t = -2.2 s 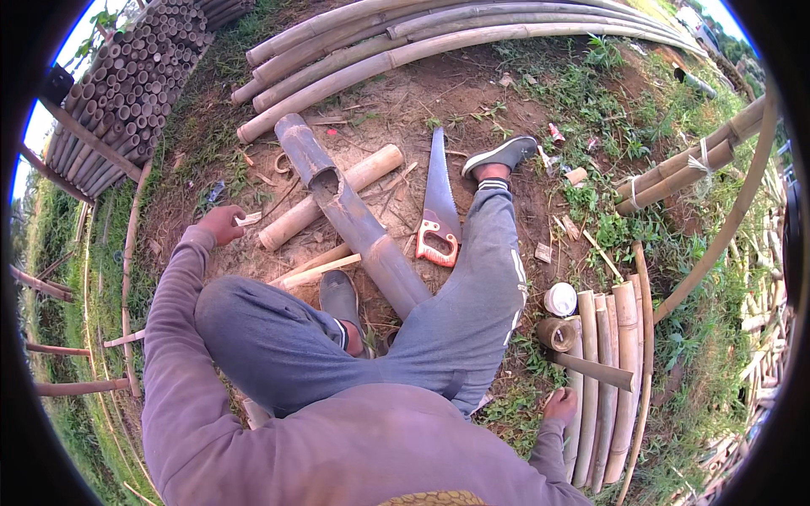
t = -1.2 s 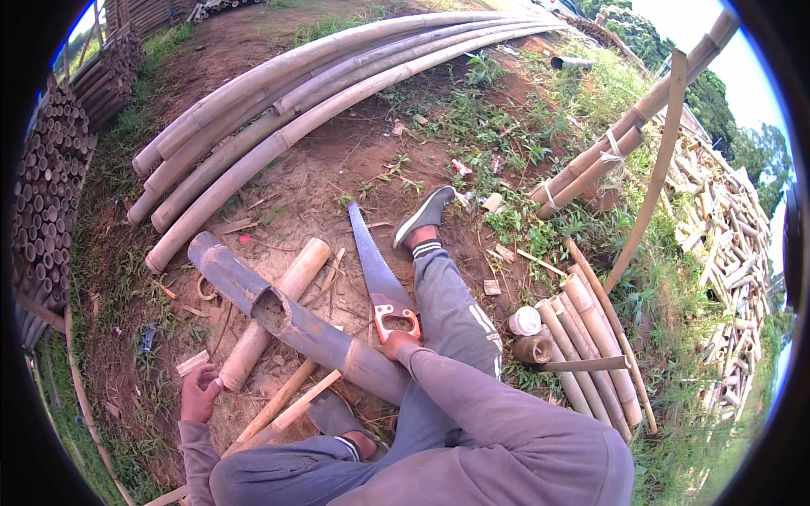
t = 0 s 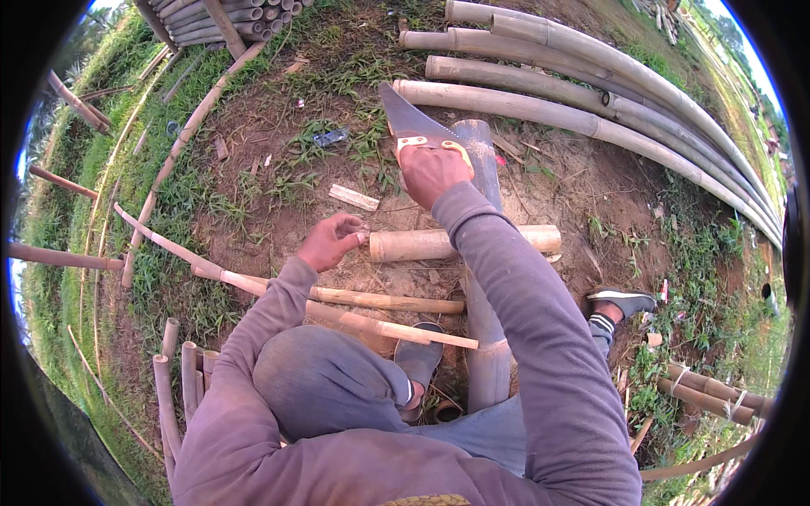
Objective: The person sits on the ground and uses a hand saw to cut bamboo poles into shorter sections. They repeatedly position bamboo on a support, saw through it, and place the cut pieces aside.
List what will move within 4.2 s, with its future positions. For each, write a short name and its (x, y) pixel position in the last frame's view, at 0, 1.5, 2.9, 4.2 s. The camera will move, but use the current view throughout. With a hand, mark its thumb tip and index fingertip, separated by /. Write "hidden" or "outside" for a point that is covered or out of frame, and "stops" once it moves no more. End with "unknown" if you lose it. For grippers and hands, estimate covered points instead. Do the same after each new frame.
hand saw with orange handle: (415, 124) (426, 147) (556, 303) (544, 328)
long thick bamboo pole: (582, 123) (582, 123) (597, 160) (434, 198)
left hand: (363, 236)/(360, 224) (345, 119)/(358, 120) (391, 146)/(391, 122) (248, 246)/(269, 230)
right hand: (417, 170)/(427, 159) (427, 229)/(449, 215) (498, 347)/(510, 343) (533, 226)/(501, 216)

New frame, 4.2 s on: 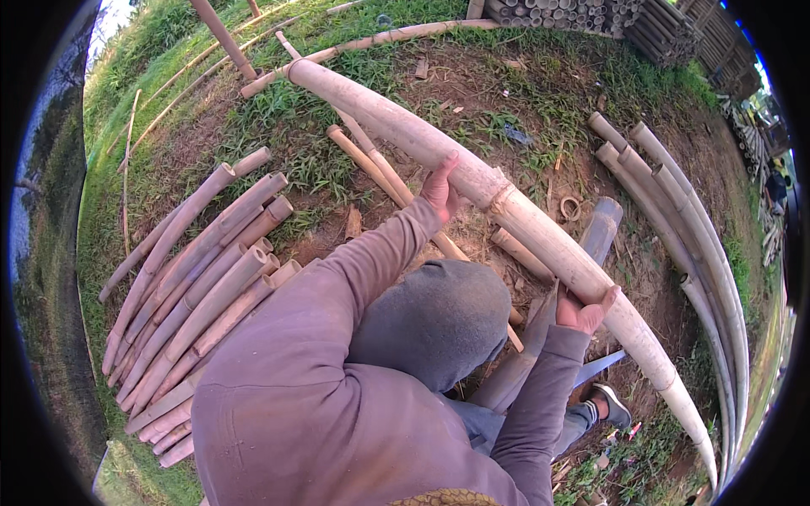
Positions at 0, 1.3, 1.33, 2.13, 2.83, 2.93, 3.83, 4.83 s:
hand saw with orange handle: (595, 368) (595, 368) (595, 368) (595, 368) (595, 368) (595, 368) (595, 368) (570, 379)
long thick bamboo pole: (544, 238) (555, 236) (551, 230) (547, 206) (558, 213) (558, 213) (558, 213) (607, 269)
thin split bamboo measuring strip: (395, 183) (395, 183) (434, 236) (402, 169) (432, 162) (435, 160) (504, 156) (555, 197)
left hand: (449, 154)/(454, 157) (440, 119)/(431, 132) (445, 122)/(435, 134) (480, 121)/(453, 133) (502, 251)/(489, 218) (509, 252)/(494, 220) (538, 212)/(552, 194) (538, 195)/(551, 191)
right hand: (623, 296)/(601, 279) (504, 357)/(529, 341) (501, 349)/(526, 331) (520, 330)/(538, 323) (562, 322)/(583, 311) (569, 322)/(589, 312) (600, 270)/(617, 264) (522, 378)/(525, 388)

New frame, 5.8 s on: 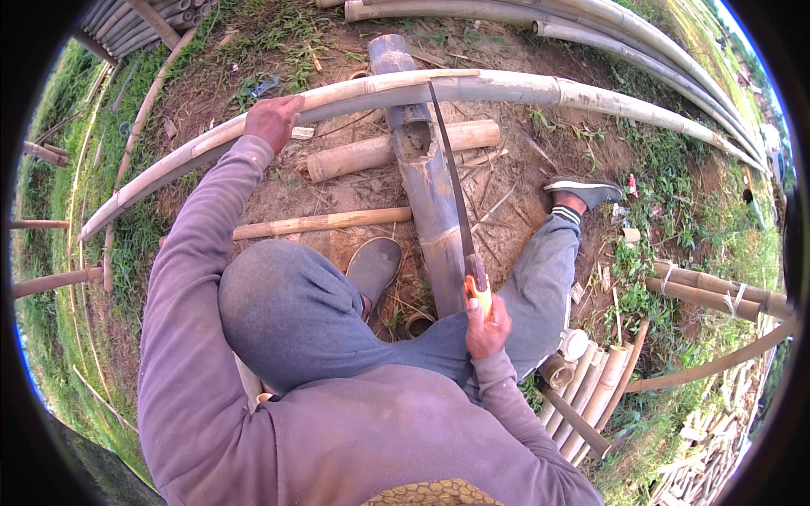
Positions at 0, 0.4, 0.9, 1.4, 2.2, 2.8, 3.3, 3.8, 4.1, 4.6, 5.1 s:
hand saw with orange handle: (461, 215) (463, 213) (461, 210) (542, 210) (452, 145) (446, 136) (445, 121) (454, 157) (421, 83) (433, 112) (413, 66)
long thick bamboo pole: (418, 92) (416, 93) (418, 94) (425, 87) (426, 85) (446, 85) (448, 87) (450, 87) (448, 83) (411, 86) (415, 85)
thin split bamboo measuring strip: (259, 119) (260, 119) (258, 121) (271, 157) (309, 248) stops
left hand: (294, 114)/(301, 98) (295, 114)/(301, 99) (296, 115)/(302, 99) (294, 158)/(299, 138) (416, 75)/(402, 73) (430, 79)/(399, 82) (433, 82)/(403, 83) (432, 83)/(402, 82) (422, 86)/(401, 70) (349, 117)/(344, 88) (354, 115)/(350, 86)
right hand: (473, 299)/(479, 293) (475, 292)/(480, 292) (476, 289)/(480, 290) (516, 311)/(524, 299) (454, 239)/(475, 223) (459, 227)/(476, 214) (463, 205)/(472, 198) (468, 241)/(477, 234) (445, 158)/(463, 151) (464, 195)/(488, 176) (463, 127)/(477, 116)

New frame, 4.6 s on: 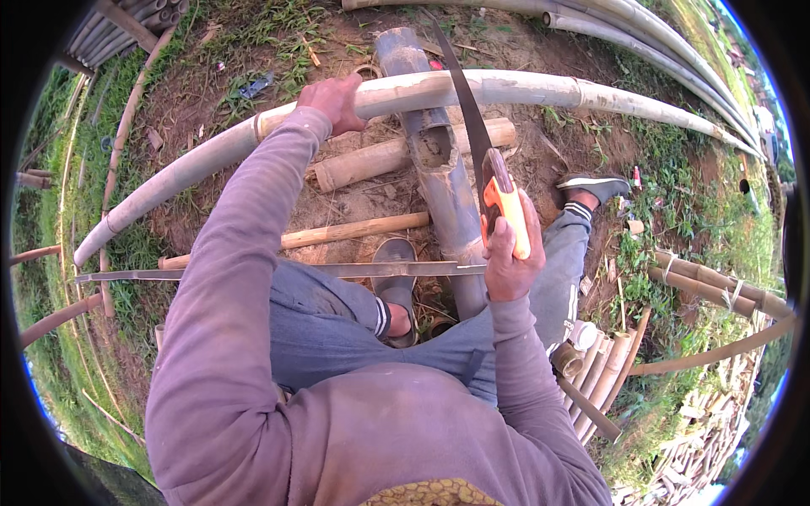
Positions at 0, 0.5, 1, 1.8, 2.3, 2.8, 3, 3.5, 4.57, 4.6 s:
hand saw with orange handle: (480, 139) (470, 90) (469, 73) (487, 206) (487, 205) (481, 173) (472, 133) (481, 176) (455, 65) (458, 66)
right hand: (500, 218)/(519, 194) (497, 143)/(507, 128) (493, 121)/(502, 108) (503, 293)/(513, 263) (503, 285)/(512, 257) (500, 258)/(512, 234) (495, 200)/(511, 177) (501, 265)/(510, 237) (475, 112)/(483, 105) (479, 110)/(485, 104)

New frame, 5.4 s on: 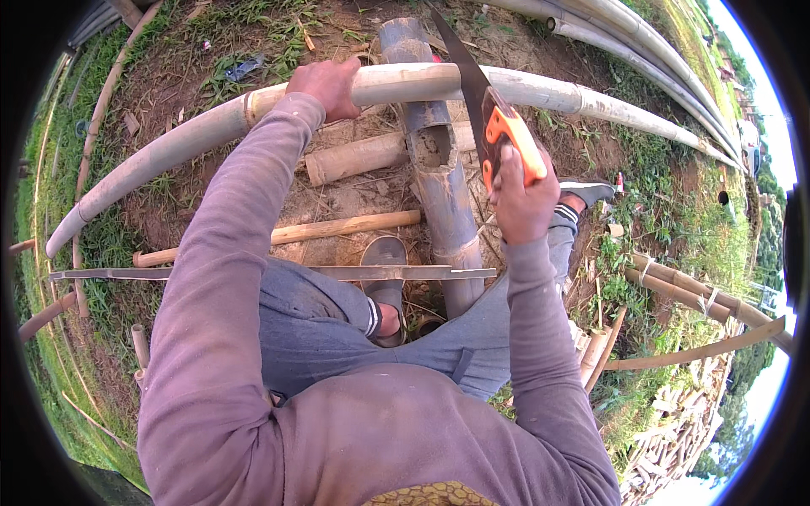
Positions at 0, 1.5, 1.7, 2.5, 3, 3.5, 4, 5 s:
hand saw with orange handle: (478, 95) (488, 73) (482, 119) (481, 123) (483, 160) (481, 188) (481, 212) (479, 152)
right hand: (504, 148)/(505, 149) (495, 90)/(495, 99) (493, 181)/(498, 181) (493, 192)/(495, 191) (491, 240)/(496, 238) (488, 281)/(492, 276) (481, 296)/(489, 290) (481, 233)/(489, 226)

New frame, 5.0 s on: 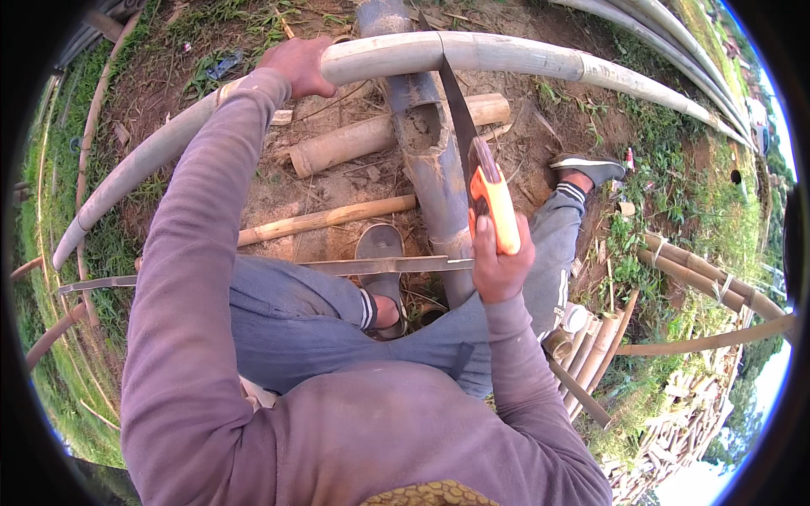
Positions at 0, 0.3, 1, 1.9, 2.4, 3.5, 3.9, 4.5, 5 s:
hand saw with orange handle: (466, 133) (470, 60) (459, 60) (467, 93) (461, 100) (508, 185) (501, 261) stops
long thick bamboo pole: (415, 52) (433, 57) (423, 53) (425, 61) (421, 52) (578, 30) stops
shorter thick bamboo section: hidden hidden hidden hidden hidden (216, 111) (205, 196) (171, 177) (195, 407)
left hand: (325, 89)/(330, 55) (345, 87)/(347, 52) (335, 89)/(337, 51) (336, 93)/(336, 58) (332, 88)/(337, 53) (331, 96)/(328, 58) (396, 207)/(372, 140) (96, 233)/(117, 197) (190, 447)/(191, 430)
right hand: (477, 221)/(485, 213) (479, 93)/(481, 102) (463, 102)/(472, 109) (479, 158)/(487, 156) (474, 162)/(483, 162) (477, 264)/(498, 251) (551, 165)/(543, 146) (742, 147)/(714, 116) outside/(256, 7)

